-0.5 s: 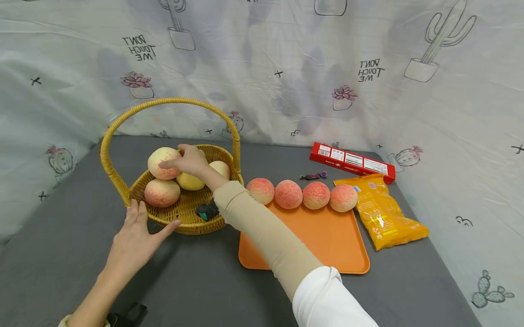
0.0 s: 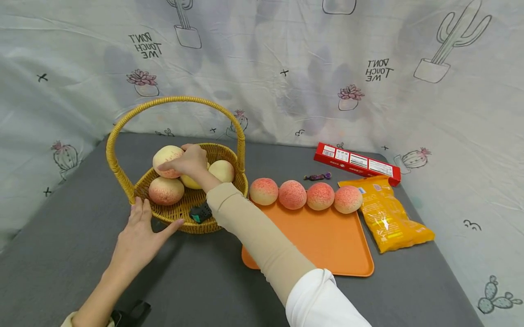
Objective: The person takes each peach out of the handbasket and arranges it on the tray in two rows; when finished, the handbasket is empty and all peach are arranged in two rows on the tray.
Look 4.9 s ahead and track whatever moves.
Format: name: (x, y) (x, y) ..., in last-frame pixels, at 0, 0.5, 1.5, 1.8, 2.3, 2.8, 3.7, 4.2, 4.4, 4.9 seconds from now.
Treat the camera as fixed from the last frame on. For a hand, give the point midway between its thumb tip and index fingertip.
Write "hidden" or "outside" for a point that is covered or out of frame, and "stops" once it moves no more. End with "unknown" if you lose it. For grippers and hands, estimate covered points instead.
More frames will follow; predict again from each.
cream peach with pink speckles: (169, 162) (175, 164) (253, 180) (261, 194) (263, 223) (258, 230) stops
right hand: (165, 156) (170, 160) (253, 178) (262, 192) (261, 221) (253, 230) (254, 229) (259, 222) (257, 213) (243, 186)

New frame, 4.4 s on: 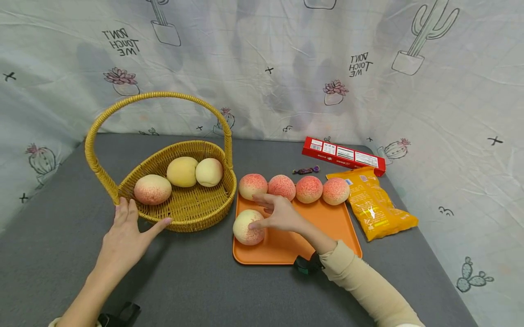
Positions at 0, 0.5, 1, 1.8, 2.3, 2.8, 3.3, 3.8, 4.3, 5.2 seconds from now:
pale cream peach: (209, 172) (209, 172) (209, 172) (209, 172) (209, 173) (206, 172) (213, 171) (251, 175) (282, 192) (286, 224)
right hand: (248, 211) (234, 185) (200, 165) (195, 165) (199, 174) (197, 170) (208, 168) (249, 172) (281, 192) (285, 224)

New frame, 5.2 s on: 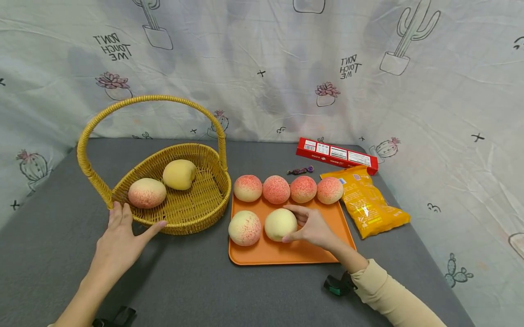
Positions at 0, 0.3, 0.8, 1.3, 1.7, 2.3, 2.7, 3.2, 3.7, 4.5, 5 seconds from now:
right hand: (280, 224) (277, 225) (279, 225) (277, 227) (275, 227) (283, 202) (268, 190) (224, 185) (173, 166) (169, 169) (180, 176)

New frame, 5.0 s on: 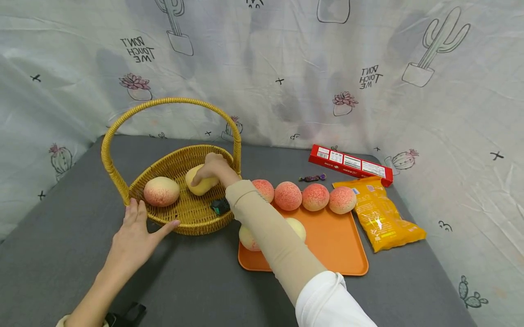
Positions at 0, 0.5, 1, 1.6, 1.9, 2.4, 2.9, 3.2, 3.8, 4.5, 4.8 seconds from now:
yellow peach with red blush: (201, 179) (197, 174) (194, 173) (250, 187) (286, 197) (324, 213) (327, 226) (324, 231) (324, 235) stops
right hand: (194, 176) (193, 175) (191, 167) (252, 183) (287, 194) (328, 210) (329, 226) (326, 231) (325, 237) (325, 232) (325, 223)

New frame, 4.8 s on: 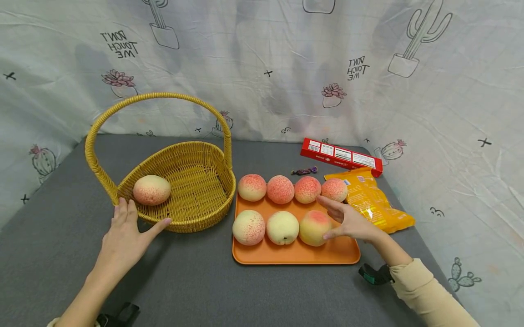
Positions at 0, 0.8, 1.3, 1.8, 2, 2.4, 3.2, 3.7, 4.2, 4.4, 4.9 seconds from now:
pink speckled peach: (152, 190) (152, 190) (152, 190) (152, 190) (152, 190) (152, 190) (157, 188) (169, 183) (177, 181) (177, 176) (194, 170)
right hand: (317, 216) (247, 183) (201, 170) (167, 177) (154, 184) (151, 177) (143, 191) (157, 184) (166, 183) (168, 177) (188, 169)

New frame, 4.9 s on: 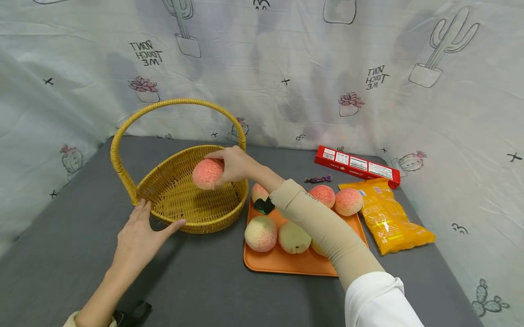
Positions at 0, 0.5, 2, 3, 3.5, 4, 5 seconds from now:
pink speckled peach: (210, 174) (246, 187) (338, 211) (367, 228) (367, 237) (364, 242) (362, 243)
right hand: (203, 173) (243, 186) (340, 210) (371, 228) (371, 235) (366, 241) (364, 241)

